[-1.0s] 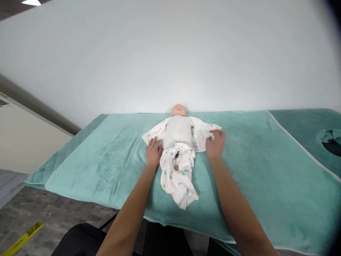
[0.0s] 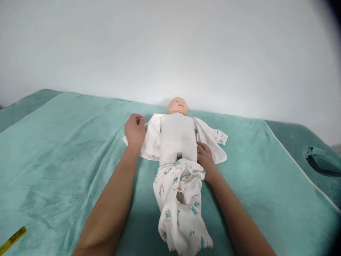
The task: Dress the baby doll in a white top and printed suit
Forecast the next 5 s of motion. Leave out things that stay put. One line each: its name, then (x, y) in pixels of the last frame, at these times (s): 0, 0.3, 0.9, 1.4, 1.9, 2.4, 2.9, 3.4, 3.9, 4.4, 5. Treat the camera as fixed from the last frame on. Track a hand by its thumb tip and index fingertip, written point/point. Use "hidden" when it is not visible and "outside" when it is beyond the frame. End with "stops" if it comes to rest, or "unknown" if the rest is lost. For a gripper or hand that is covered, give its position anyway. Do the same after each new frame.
white printed baby pants: (181, 203) (181, 203) (185, 207) (186, 215) (186, 216) (184, 195) (181, 198) (183, 198) (179, 184) (180, 189) (181, 191)
left hand: (143, 119)/(144, 118) (160, 136)/(160, 138) (160, 164)/(163, 169) (173, 186)/(176, 182) (171, 190)/(166, 187) (168, 145)/(164, 147) (168, 154)/(165, 154) (164, 152)/(160, 153) (164, 136)/(162, 136) (165, 149)/(162, 150) (164, 152)/(161, 151)
right hand: (192, 161)/(187, 157) (191, 164)/(190, 168) (198, 172)/(201, 177) (198, 177)/(195, 173) (197, 172)/(199, 172) (200, 149)/(202, 150) (199, 154)/(201, 154) (199, 152)/(202, 152) (193, 134)/(197, 134) (194, 138)/(198, 146) (196, 152)/(199, 147)

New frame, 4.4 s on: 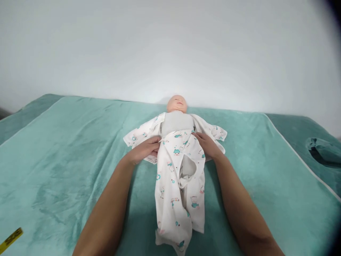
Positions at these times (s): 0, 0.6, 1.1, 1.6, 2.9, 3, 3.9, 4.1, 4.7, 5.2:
left hand: (164, 146)/(161, 147) (163, 149)/(160, 148) (161, 146)/(158, 142) (160, 149)/(163, 146) (162, 144)/(159, 144) (162, 143)/(156, 144) (173, 145)/(170, 129) (172, 141)/(171, 130) (161, 143)/(161, 136) (162, 137)/(159, 137)
right hand: (192, 134)/(196, 142) (194, 148)/(197, 143) (191, 141)/(198, 140) (191, 146)/(190, 143) (188, 145)/(185, 141) unknown

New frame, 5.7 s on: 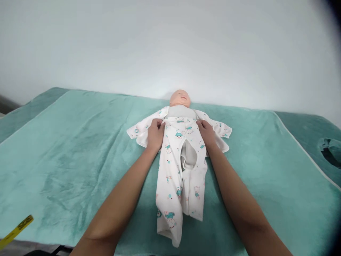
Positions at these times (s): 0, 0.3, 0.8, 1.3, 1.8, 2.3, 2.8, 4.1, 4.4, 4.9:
white printed baby pants: (181, 171) (181, 171) (181, 168) (180, 162) (181, 162) (179, 164) (182, 163) (176, 162) stops
left hand: (164, 122)/(164, 124) (165, 122)/(165, 122) (162, 118)/(162, 120) (162, 116)/(162, 113) (164, 132)/(165, 133) (167, 131)/(167, 127) unknown
right hand: (197, 121)/(196, 126) (196, 123)/(197, 124) (192, 115)/(195, 120) (193, 115)/(197, 120) (194, 129)/(192, 127) (194, 129)/(195, 128) (194, 126)/(195, 125) (194, 127)/(190, 128) (196, 123)/(193, 121) (196, 119)/(195, 123)

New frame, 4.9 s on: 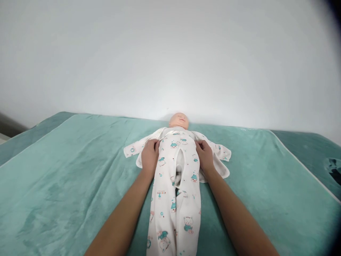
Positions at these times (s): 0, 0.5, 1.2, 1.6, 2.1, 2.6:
white printed baby pants: (176, 189) (176, 188) (177, 191) (181, 193) (186, 208) (186, 213)
left hand: (158, 142)/(160, 143) (160, 141)/(164, 136) (166, 155)/(165, 142) outside/(176, 223) outside/(190, 249) outside
right hand: (195, 142)/(194, 146) (194, 143)/(194, 145) (198, 148)/(197, 145) outside/(188, 225) outside outside

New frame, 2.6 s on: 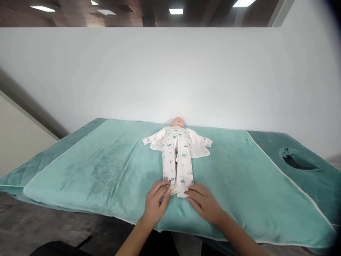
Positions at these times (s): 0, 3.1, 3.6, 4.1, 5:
left hand: (167, 189)/(171, 191) (174, 158)/(177, 152) (168, 154)/(169, 156) (166, 158)/(169, 159) (156, 146)/(156, 146)

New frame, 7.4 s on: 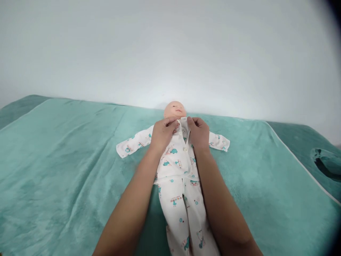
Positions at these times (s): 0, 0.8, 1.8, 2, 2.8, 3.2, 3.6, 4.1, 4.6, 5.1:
left hand: (179, 123)/(181, 120) (181, 123)/(181, 122) (178, 124)/(176, 118) (177, 124)/(176, 118) (178, 124)/(178, 118) (180, 135)/(182, 134) (179, 141)/(179, 141) (184, 138)/(184, 138) stops
right hand: (189, 118)/(188, 124) (185, 124)/(182, 127) (184, 126)/(180, 125) (183, 127)/(179, 124) (188, 124)/(184, 122) (182, 143)/(187, 143) (190, 140)/(188, 143) stops

